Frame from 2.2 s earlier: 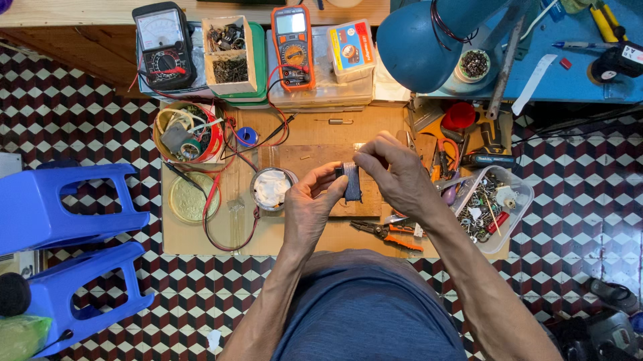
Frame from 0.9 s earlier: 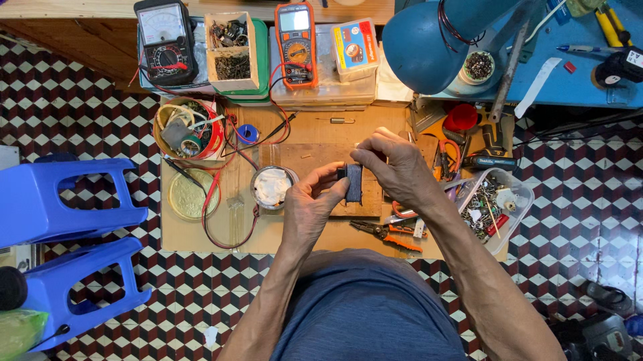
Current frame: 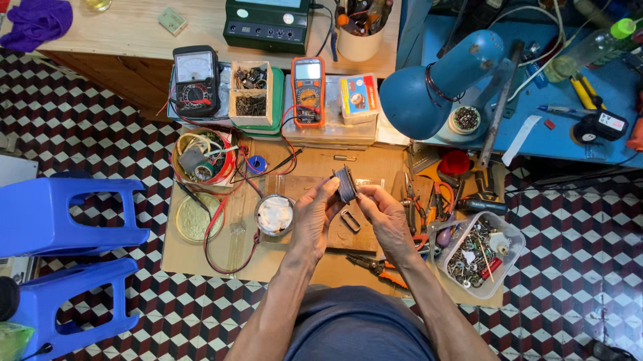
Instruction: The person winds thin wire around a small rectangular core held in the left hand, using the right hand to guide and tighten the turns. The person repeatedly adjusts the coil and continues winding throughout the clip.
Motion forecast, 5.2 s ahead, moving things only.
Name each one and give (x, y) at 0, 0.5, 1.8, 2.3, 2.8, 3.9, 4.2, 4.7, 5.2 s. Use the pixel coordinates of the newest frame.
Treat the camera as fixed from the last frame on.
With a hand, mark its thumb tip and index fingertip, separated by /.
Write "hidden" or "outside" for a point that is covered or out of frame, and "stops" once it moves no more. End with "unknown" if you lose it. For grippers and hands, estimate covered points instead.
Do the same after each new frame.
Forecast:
dark rectangular wire-wound bobbin: (345, 185) (349, 178) (363, 162) (360, 167) (359, 166) (350, 193) (349, 197) (358, 212) (357, 214)
left hand: (332, 183)/(337, 177) (334, 179)/(338, 170) (361, 164)/(363, 157) (358, 168)/(362, 160) (358, 168)/(361, 160) (348, 203)/(346, 184) (347, 205)/(349, 186) (355, 219)/(360, 201) (354, 218)/(360, 204)
right hand: (362, 198)/(355, 193) (360, 197)/(358, 189) (379, 190)/(376, 195) (377, 193)/(374, 198) (375, 195)/(372, 199) (367, 197)/(364, 207) (364, 191)/(364, 204) (368, 191)/(369, 197) (368, 190)/(369, 193)

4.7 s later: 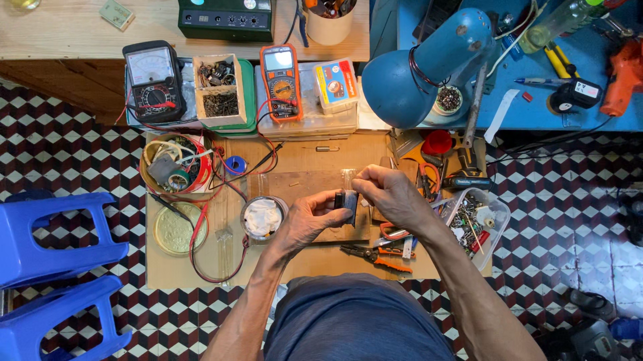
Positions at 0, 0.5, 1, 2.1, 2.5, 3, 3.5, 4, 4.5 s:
dark rectangular wire-wound bobbin: (348, 205) (347, 207) (349, 207) (342, 203) (337, 198) (343, 191) (328, 188) (314, 187) (317, 188)
left hand: (345, 213)/(348, 193) (345, 213)/(348, 196) (347, 213)/(349, 194) (342, 213)/(339, 190) (337, 198)/(344, 188) (343, 191)/(345, 183) (328, 188)/(331, 181) (312, 187)/(316, 180) (319, 191)/(320, 182)
right hand: (356, 183)/(357, 189) (356, 182)/(357, 185) (356, 180)/(356, 182) (348, 195)/(346, 206) (342, 197)/(341, 207) (358, 201)/(355, 200) (332, 222)/(350, 186) (338, 210)/(344, 201) (337, 209)/(345, 204)

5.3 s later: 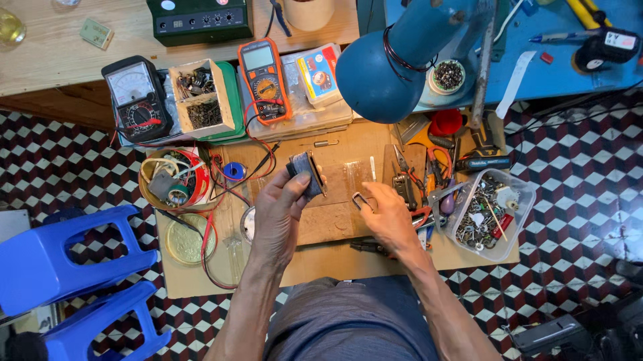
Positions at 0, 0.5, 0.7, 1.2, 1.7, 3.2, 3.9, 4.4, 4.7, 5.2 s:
dark rectangular wire-wound bobbin: (305, 175) (334, 164) (338, 164) (346, 156) (344, 159) (351, 202) (349, 203) (348, 202) (344, 196) (341, 188)
small oblong copper wire coil: (362, 203) (351, 216) (353, 218) (356, 214) (355, 216) (350, 240) stops
left hand: (302, 176)/(309, 164) (330, 166)/(335, 157) (334, 165)/(340, 156) (343, 160)/(348, 147) (341, 162)/(346, 148) (349, 208)/(357, 190) (349, 213)/(354, 188) (349, 211)/(351, 187) (341, 201)/(348, 184) (339, 191)/(345, 178)
right hand: (363, 201)/(363, 178) (356, 200)/(356, 200) (357, 203)/(360, 202) (367, 201)/(368, 202) (366, 203)/(367, 205) (359, 178)/(363, 176) (360, 170)/(363, 169) (356, 170)/(355, 175) (359, 193)/(356, 200) (360, 214)/(358, 216)

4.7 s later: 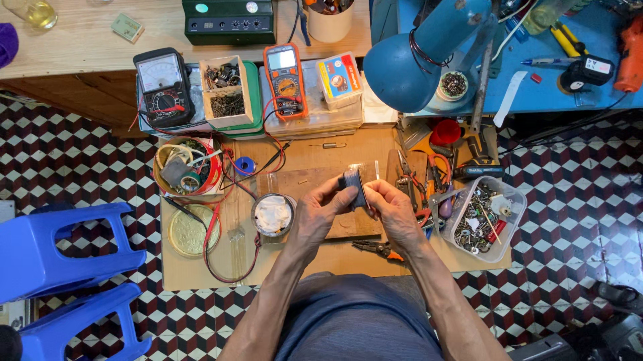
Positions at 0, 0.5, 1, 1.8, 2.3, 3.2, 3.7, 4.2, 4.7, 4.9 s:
dark rectangular wire-wound bobbin: (354, 189) (351, 180) (350, 183) (352, 202) (355, 203) (354, 201) (352, 195) (349, 188) stops
left hand: (352, 191)/(357, 179) (350, 182)/(355, 172) (351, 185)/(353, 170) (354, 208)/(357, 193) (355, 207)/(359, 191) (355, 207)/(358, 188) (351, 198)/(355, 182) (348, 192)/(350, 175) stops
right hand: (366, 190)/(362, 196) (367, 207)/(364, 211) (366, 210)/(364, 212) (362, 169)/(364, 171) (363, 166)/(365, 169) (364, 166)/(366, 169) (365, 200)/(360, 207) (366, 219)/(362, 224) stops

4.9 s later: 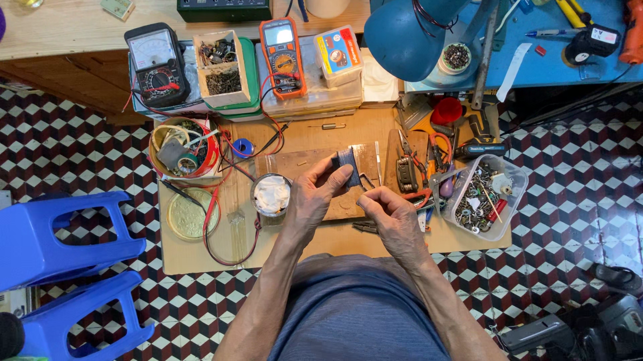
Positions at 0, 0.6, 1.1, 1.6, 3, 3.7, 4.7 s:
dark rectangular wire-wound bobbin: (347, 167) (348, 191) (351, 195) (356, 195) (349, 183) (346, 163) (353, 186)
left hand: (347, 169)/(348, 155) (352, 195)/(348, 176) (353, 198)/(352, 183) (358, 201)/(358, 181) (348, 187)/(351, 171) (344, 165)/(349, 155) (355, 187)/(355, 174)
right hand: (365, 200)/(361, 206) (368, 155)/(368, 160) (359, 144)/(364, 146) (362, 142)/(367, 145) (359, 174)/(358, 184) (364, 189)/(362, 193) (364, 155)/(369, 155)

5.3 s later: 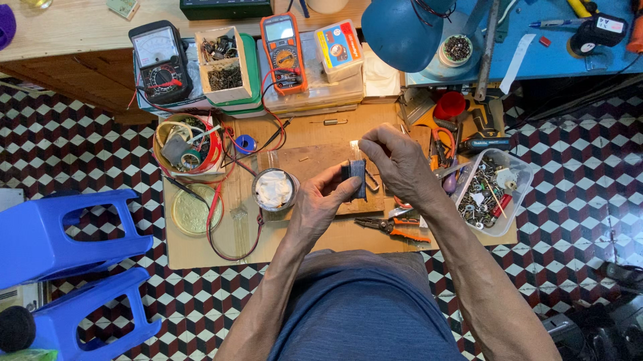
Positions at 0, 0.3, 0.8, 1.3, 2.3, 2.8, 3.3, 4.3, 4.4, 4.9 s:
dark rectangular wire-wound bobbin: (355, 178) (354, 178) (343, 159) (341, 160) (342, 164) (349, 184) (352, 185) (341, 163) stops
left hand: (356, 182)/(357, 168) (354, 180)/(359, 167) (341, 157)/(347, 150) (338, 157)/(345, 150) (345, 166)/(338, 152) (352, 188)/(348, 168) (353, 189)/(353, 168) (340, 163)/(344, 153) (338, 162)/(343, 154) (347, 171)/(336, 155)
right hand: (363, 146)/(367, 150) (365, 146)/(364, 154) (361, 187)/(359, 192) (360, 188)/(360, 193) (360, 185)/(360, 189) (356, 149)/(363, 154) (358, 149)/(365, 155) (363, 186)/(361, 193) (362, 187)/(361, 193) (361, 177)/(361, 183)

